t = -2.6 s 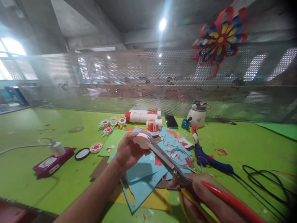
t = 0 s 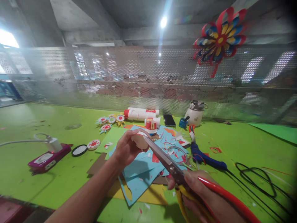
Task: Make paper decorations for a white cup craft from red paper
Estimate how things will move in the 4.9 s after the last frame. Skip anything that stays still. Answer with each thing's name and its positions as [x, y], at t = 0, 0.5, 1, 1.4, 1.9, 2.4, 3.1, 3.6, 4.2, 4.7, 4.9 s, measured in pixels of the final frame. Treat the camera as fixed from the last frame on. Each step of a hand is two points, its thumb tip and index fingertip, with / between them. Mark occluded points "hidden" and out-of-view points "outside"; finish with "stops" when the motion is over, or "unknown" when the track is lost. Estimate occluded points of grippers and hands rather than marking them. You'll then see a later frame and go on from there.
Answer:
white paper cup base: [141, 139] [139, 135] [145, 134] [143, 137] [141, 140] [142, 139] [145, 141] [148, 143] stops
large scissors with red and yellow handles: [178, 175] [182, 171] [185, 168] [188, 166] [183, 163] [184, 163] [185, 162] [188, 163] stops
left hand: [138, 131]/[146, 136] [134, 129]/[143, 129] [141, 137]/[148, 124] [137, 127]/[151, 131] [138, 127]/[150, 134] [138, 126]/[150, 134] [141, 129]/[150, 137] [143, 132]/[151, 140] [144, 132]/[153, 139] stops

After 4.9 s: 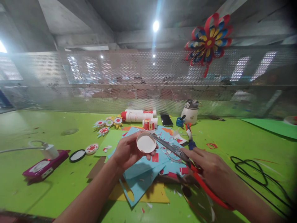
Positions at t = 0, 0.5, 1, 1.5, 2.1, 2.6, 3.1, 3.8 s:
white paper cup base: [146, 143] [146, 143] [147, 143] [144, 138] [151, 136] [151, 135] [147, 133] [150, 135]
large scissors with red and yellow handles: [187, 159] [186, 159] [187, 159] [191, 159] [188, 165] [188, 168] stops
left hand: [143, 133]/[153, 137] [144, 134]/[153, 138] [144, 134]/[154, 139] [140, 130]/[150, 132] [155, 145]/[154, 128] [157, 145]/[153, 125] [153, 140]/[150, 125] [154, 143]/[153, 126]
right hand: [194, 163]/[181, 152] [189, 164]/[181, 153] [192, 164]/[182, 153] [189, 163]/[181, 151] [189, 171]/[178, 166] [185, 176]/[181, 180] [187, 173]/[177, 159] [189, 171]/[179, 157]

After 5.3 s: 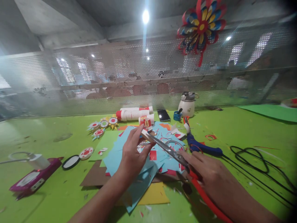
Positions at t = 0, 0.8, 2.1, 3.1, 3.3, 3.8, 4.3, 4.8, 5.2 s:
white paper cup base: [146, 135] [147, 136] [146, 135] [148, 136] [149, 139] [150, 141] [148, 140] [152, 141] [149, 139]
large scissors with red and yellow handles: [185, 163] [185, 163] [186, 152] [186, 154] stops
left hand: [150, 143]/[147, 125] [151, 143]/[147, 125] [152, 143]/[145, 128] [146, 139]/[149, 125] [147, 141]/[150, 127] [145, 137]/[152, 135] [153, 146]/[152, 132] [158, 152]/[155, 132] [155, 149]/[149, 127]
right hand: [190, 168]/[179, 153] [190, 169]/[179, 156] [194, 157]/[184, 149] [191, 160]/[184, 148] [192, 163]/[184, 148] [191, 148]/[183, 141] [152, 142]/[149, 145] [156, 148]/[153, 147] [166, 135]/[162, 133]

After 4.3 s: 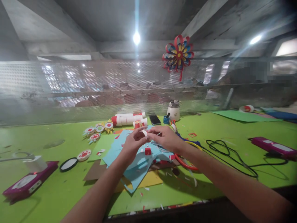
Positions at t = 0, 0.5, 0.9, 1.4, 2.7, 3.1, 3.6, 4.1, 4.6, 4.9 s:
white paper cup base: [145, 133] [149, 134] [146, 132] [146, 130] [151, 134] [150, 133] [141, 129] [137, 127] stops
left hand: [150, 137]/[147, 128] [153, 142]/[150, 128] [151, 138]/[146, 124] [149, 138]/[143, 122] [156, 143]/[152, 127] [151, 141]/[150, 127] [135, 126]/[142, 125] [131, 124]/[140, 124] stops
right hand: [149, 133]/[146, 137] [151, 138]/[149, 137] [159, 128]/[156, 127] [154, 131]/[151, 136] [155, 130]/[155, 134] [155, 131]/[157, 138] [157, 130]/[157, 138] [152, 140]/[154, 148] [152, 142]/[154, 150] [152, 143]/[154, 151]

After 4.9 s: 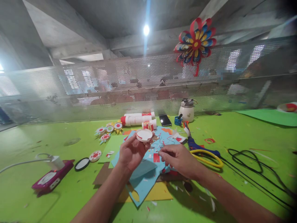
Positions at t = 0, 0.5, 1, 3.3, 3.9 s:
large scissors with red and yellow handles: [186, 157] [186, 157] [186, 157] [181, 168] hidden
left hand: [138, 133]/[146, 129] [138, 133]/[146, 129] [140, 136]/[148, 131] [134, 145]/[145, 132] [137, 147]/[149, 133]
right hand: [160, 153]/[162, 163] [159, 154]/[163, 164] [160, 154]/[163, 164] [194, 182]/[180, 173] unknown

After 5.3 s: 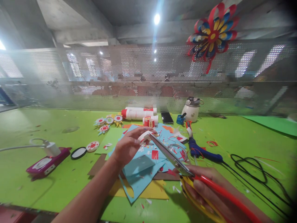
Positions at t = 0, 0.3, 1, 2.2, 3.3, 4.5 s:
white paper cup base: [145, 137] [145, 137] [148, 136] [152, 137] [153, 137] [150, 135]
large scissors with red and yellow handles: [182, 168] [182, 169] [184, 168] [183, 173] [189, 173] [188, 172]
left hand: [140, 144]/[152, 131] [140, 145]/[152, 131] [145, 146]/[151, 128] [158, 146]/[152, 130] [158, 147]/[154, 131] [152, 141]/[152, 125]
right hand: [191, 183]/[177, 184] [188, 185]/[176, 183] [194, 181]/[178, 174] [180, 187]/[176, 167] [185, 185]/[181, 165] [197, 189]/[187, 165]

